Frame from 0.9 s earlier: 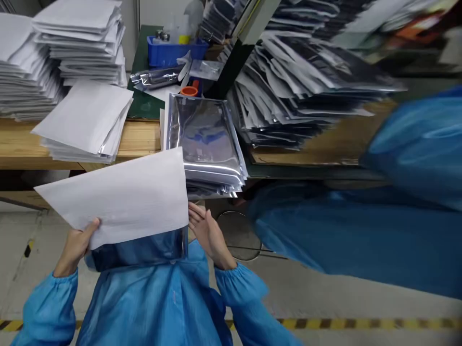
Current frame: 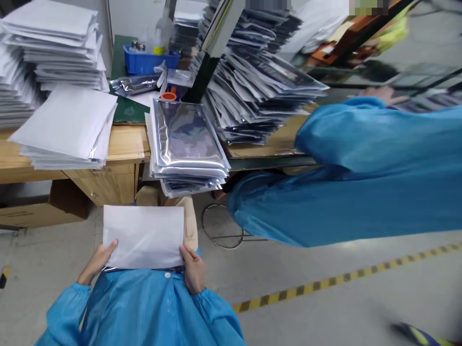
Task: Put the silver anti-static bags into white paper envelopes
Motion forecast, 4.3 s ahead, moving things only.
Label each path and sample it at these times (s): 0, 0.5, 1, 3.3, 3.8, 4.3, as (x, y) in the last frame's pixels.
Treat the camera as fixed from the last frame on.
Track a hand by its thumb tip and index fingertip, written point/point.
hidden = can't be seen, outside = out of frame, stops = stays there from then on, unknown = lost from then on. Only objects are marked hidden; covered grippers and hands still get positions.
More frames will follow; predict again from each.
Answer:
silver anti-static bag: (141, 269) (143, 252) (154, 238) hidden hidden hidden
white paper envelope: (144, 236) (143, 226) (142, 219) hidden hidden (78, 89)
left hand: (120, 240)/(120, 242) (121, 252)/(116, 247) (117, 241)/(117, 252) unknown
right hand: (181, 245)/(181, 244) (173, 247)/(175, 234) (172, 230)/(173, 236) unknown

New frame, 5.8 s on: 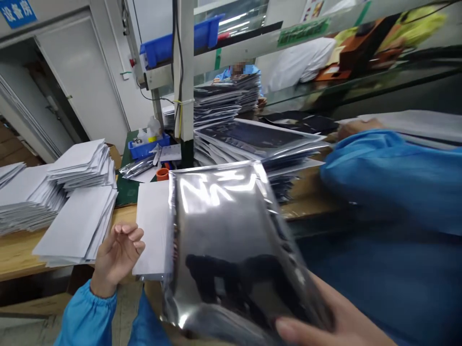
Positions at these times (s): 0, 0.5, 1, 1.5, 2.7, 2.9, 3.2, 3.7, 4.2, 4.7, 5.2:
left hand: (118, 229)/(114, 231) (119, 255)/(118, 259) (134, 259)/(129, 264) (138, 265)/(132, 275) (133, 267)/(149, 289) (131, 269)/(148, 292) (122, 265)/(140, 296) (125, 267)/(145, 297) (120, 273)/(142, 307) (130, 306)/(141, 320) (142, 268)/(143, 268)

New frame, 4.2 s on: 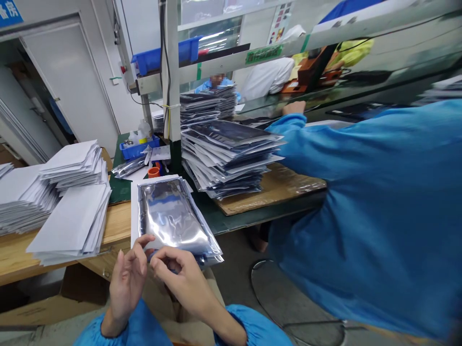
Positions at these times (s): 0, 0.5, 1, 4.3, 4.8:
white paper envelope: (135, 211) (135, 211) (135, 211) hidden (148, 193)
left hand: (123, 248)/(143, 276) (134, 270)/(143, 282) (141, 248)/(141, 249) unknown
right hand: (151, 263)/(148, 274) (150, 273)/(152, 290) (213, 239)/(218, 250) unknown

